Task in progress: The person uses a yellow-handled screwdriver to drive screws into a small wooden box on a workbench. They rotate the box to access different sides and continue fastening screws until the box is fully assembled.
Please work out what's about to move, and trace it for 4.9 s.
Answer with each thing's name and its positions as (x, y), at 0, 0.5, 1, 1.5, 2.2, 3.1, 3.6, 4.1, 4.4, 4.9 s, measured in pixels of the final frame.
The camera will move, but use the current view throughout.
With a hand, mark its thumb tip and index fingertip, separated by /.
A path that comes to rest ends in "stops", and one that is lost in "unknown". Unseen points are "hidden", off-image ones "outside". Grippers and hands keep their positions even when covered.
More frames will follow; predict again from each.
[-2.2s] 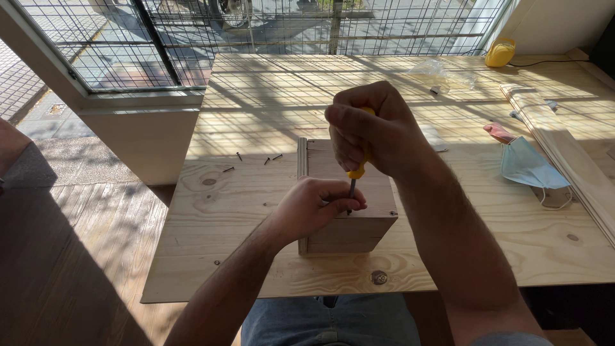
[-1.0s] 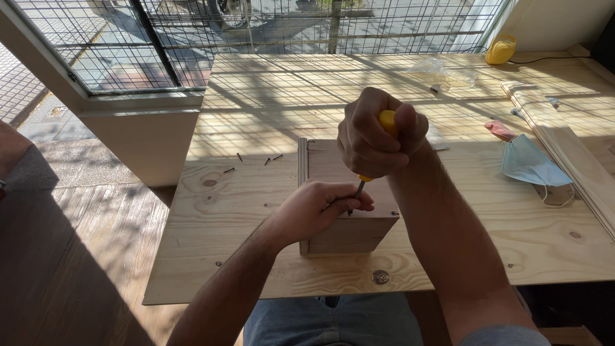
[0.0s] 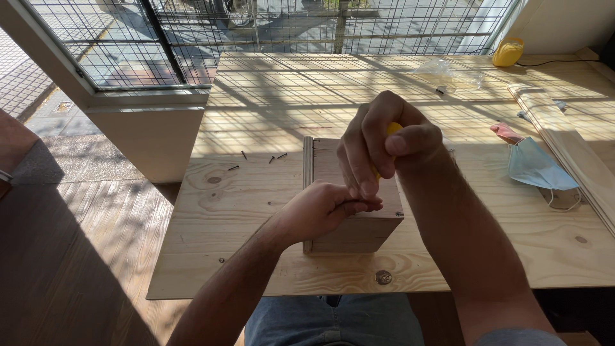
yellow-handled screwdriver: (375, 175) (367, 172) (372, 178) (374, 174) (373, 172) (365, 174) (370, 172) (372, 176) (361, 171) (360, 177)
right hand: (390, 155)/(388, 177) (350, 134)/(365, 158) (362, 137)/(384, 163) (363, 136)/(384, 163) (387, 122)/(404, 145) (339, 125)/(367, 154) (349, 119)/(375, 145) (369, 105)/(371, 143) (371, 93)/(373, 140) (354, 128)/(376, 153)

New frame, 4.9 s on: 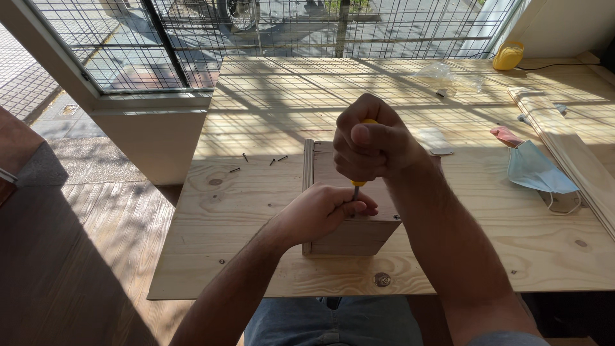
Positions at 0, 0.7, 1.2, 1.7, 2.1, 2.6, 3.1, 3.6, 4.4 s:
yellow-handled screwdriver: (359, 177) (371, 176) (370, 177) (373, 175) (367, 177) (365, 178) (366, 182) (364, 176) (374, 180)
right hand: (353, 130)/(375, 154) (366, 102)/(375, 147) (359, 109)/(371, 153) (389, 90)/(384, 142) (368, 109)/(387, 154) (377, 109)/(380, 153) (381, 140)/(395, 165) (376, 126)/(366, 152) (394, 134)/(378, 154)

